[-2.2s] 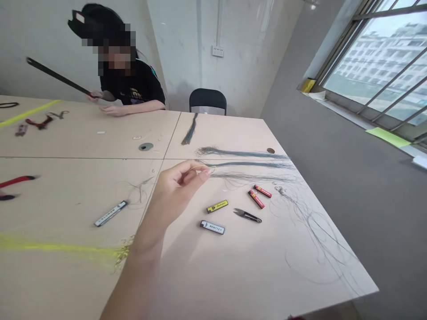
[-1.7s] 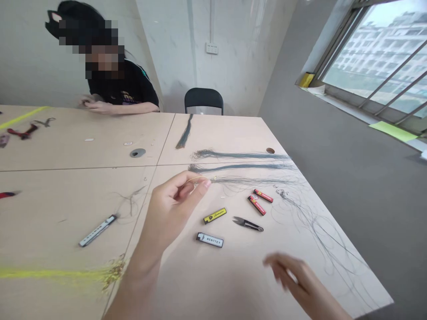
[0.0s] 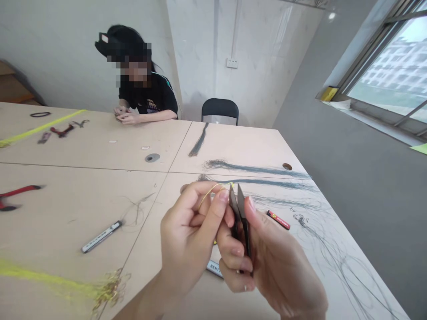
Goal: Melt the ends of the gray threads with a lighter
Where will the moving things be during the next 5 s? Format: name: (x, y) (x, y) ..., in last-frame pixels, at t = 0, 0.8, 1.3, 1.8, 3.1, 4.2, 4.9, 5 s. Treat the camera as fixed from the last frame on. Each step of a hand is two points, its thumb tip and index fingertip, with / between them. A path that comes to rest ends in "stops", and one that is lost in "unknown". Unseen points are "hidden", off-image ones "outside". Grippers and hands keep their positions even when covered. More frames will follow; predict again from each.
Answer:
black thread snips: (240, 219) (243, 224) (251, 230) (253, 263) hidden hidden hidden hidden
single yellow thread with hook: (219, 185) (221, 189) (205, 179) (216, 178) hidden hidden hidden hidden
left hand: (222, 190)/(224, 198) (226, 197)/(224, 203) (207, 187)/(210, 190) (216, 184)/(217, 190) (267, 241)/(275, 253) (262, 242)/(275, 261) (268, 244)/(274, 260) (267, 244)/(273, 259)
right hand: (244, 191)/(235, 234) (243, 194)/(241, 231) (249, 219)/(238, 231) (248, 258)/(245, 245) (235, 199)/(231, 202) (211, 189)/(210, 193) (208, 188)/(207, 190) (207, 188)/(206, 191)

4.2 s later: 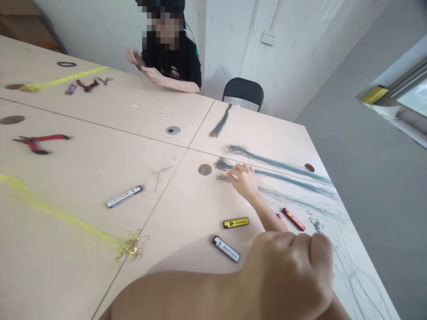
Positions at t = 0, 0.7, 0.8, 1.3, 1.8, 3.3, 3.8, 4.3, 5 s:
single yellow thread with hook: hidden hidden hidden (324, 302) (216, 311) outside (225, 294) (229, 268) (229, 268)
left hand: (302, 241)/(314, 264) (304, 244)/(313, 262) (302, 244)/(313, 262) (309, 302)/(305, 306) (211, 312)/(218, 307) (120, 146)/(119, 155) (163, 200)/(145, 210) (172, 203)/(168, 213) (237, 158)/(236, 159)
right hand: (228, 173)/(226, 177) (226, 171)/(224, 174) (225, 171)/(222, 174) (238, 167)/(236, 169) (246, 178)/(239, 177) (393, 178)/(416, 206) outside unknown

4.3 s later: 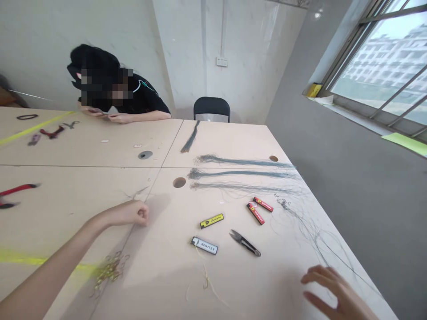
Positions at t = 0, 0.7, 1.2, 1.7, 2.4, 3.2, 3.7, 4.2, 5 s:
left hand: (145, 218)/(142, 229) (205, 166)/(205, 168) (219, 178)/(214, 180) (222, 173)/(219, 175) (222, 169)/(220, 172) (224, 169)/(221, 171) (214, 163)/(212, 167) unknown

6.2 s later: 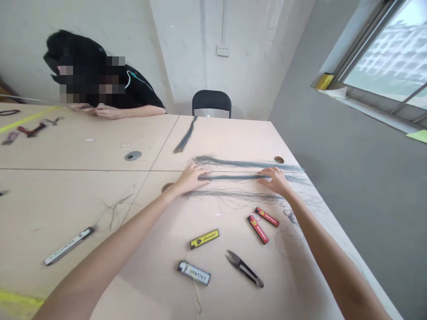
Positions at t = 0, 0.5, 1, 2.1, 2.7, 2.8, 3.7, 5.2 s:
gray thread bundle: (246, 164) (246, 164) (246, 164) (245, 160) (245, 156) (245, 156) (251, 155) (246, 154)
left hand: (209, 180)/(210, 176) (217, 179)/(217, 176) (219, 178)/(215, 179) (213, 157)/(210, 157) (214, 154)/(211, 153) (214, 153)/(211, 152) (218, 154)/(216, 153) (202, 159)/(198, 160)
right hand: (261, 178)/(258, 175) (247, 179)/(246, 176) (253, 178)/(250, 179) (280, 161)/(279, 163) (280, 157)/(278, 159) (280, 157)/(278, 158) (286, 158)/(286, 161) (236, 166)/(235, 171)

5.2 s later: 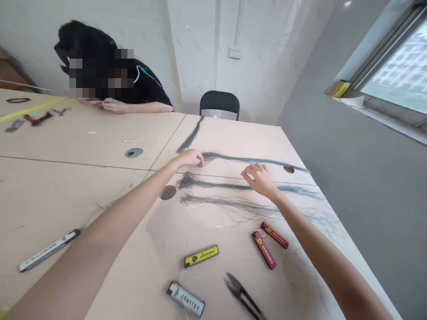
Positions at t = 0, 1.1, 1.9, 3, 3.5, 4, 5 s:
gray thread bundle: (240, 187) (240, 187) (243, 187) (243, 182) (243, 180) (244, 180) (247, 174)
left hand: (206, 162)/(202, 162) (208, 158)/(202, 157) (197, 185)/(200, 179) (194, 174)/(192, 179) (195, 171)/(193, 176) (195, 171)/(193, 176) (193, 164)/(194, 166)
right hand: (242, 172)/(241, 178) (252, 180)/(250, 185) (290, 194)/(287, 184) (295, 187)/(292, 190) (295, 185)/(292, 188) (300, 188)/(297, 188) (296, 177)/(293, 179)

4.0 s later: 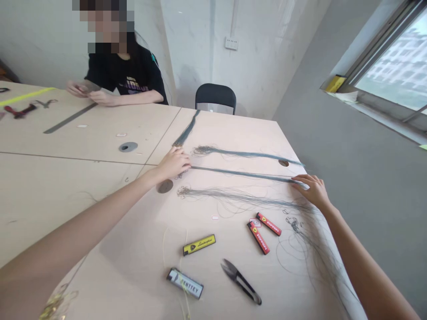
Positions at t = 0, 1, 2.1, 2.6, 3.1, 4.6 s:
left hand: (192, 165)/(190, 170) (189, 158)/(190, 160) (190, 154)/(194, 157) unknown
right hand: (293, 181)/(291, 181) (290, 170)/(287, 173) (291, 168)/(283, 167) (291, 174)/(280, 174) (294, 178)/(285, 179) (303, 175)/(292, 174)

